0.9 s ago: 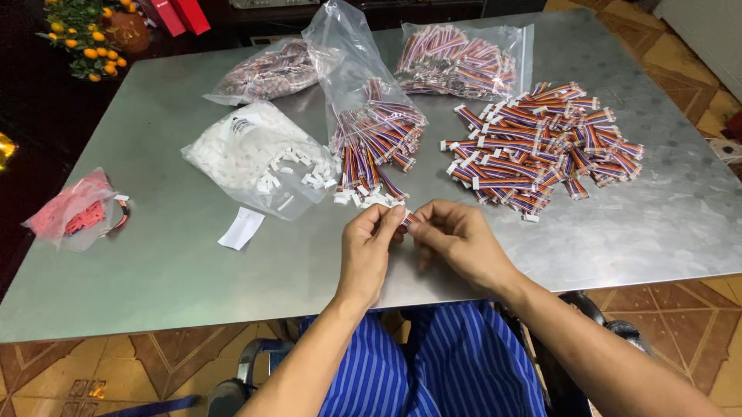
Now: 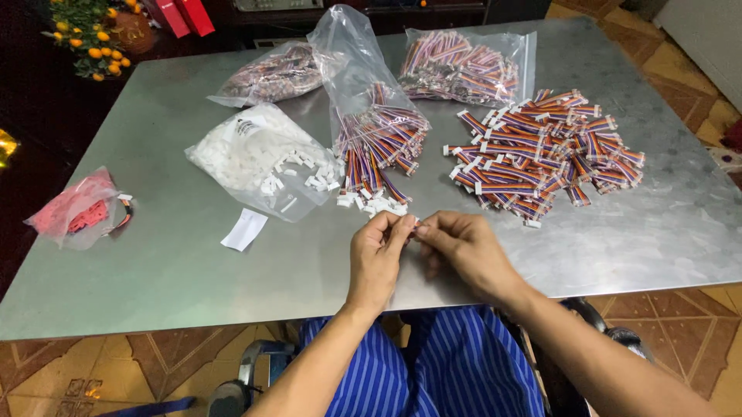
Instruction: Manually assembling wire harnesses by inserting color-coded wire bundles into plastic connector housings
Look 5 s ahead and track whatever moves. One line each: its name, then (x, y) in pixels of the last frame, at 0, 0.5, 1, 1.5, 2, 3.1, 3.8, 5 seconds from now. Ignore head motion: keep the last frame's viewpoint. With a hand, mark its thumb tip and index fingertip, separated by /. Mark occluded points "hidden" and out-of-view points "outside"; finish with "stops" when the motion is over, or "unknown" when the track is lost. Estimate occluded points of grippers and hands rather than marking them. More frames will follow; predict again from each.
multicolored ribbon wire: (395, 191) (390, 176) (404, 194) (431, 210) (445, 228) (422, 220) (433, 212) (423, 221)
small white connector housing: hidden hidden hidden hidden hidden hidden (383, 222) (412, 215)
left hand: (411, 217)/(413, 234) (373, 205)/(376, 199) (397, 208)/(403, 213) (426, 246)/(430, 244) (443, 258)/(442, 262) (415, 212)/(415, 214) (388, 229)/(386, 223) (406, 214)/(412, 204)
right hand: (418, 231)/(414, 243) (392, 195)/(402, 180) (409, 195)/(413, 181) (422, 240)/(422, 235) (434, 221)/(436, 227) (421, 218)/(420, 225) (431, 216)/(435, 222) (420, 225)/(423, 231)

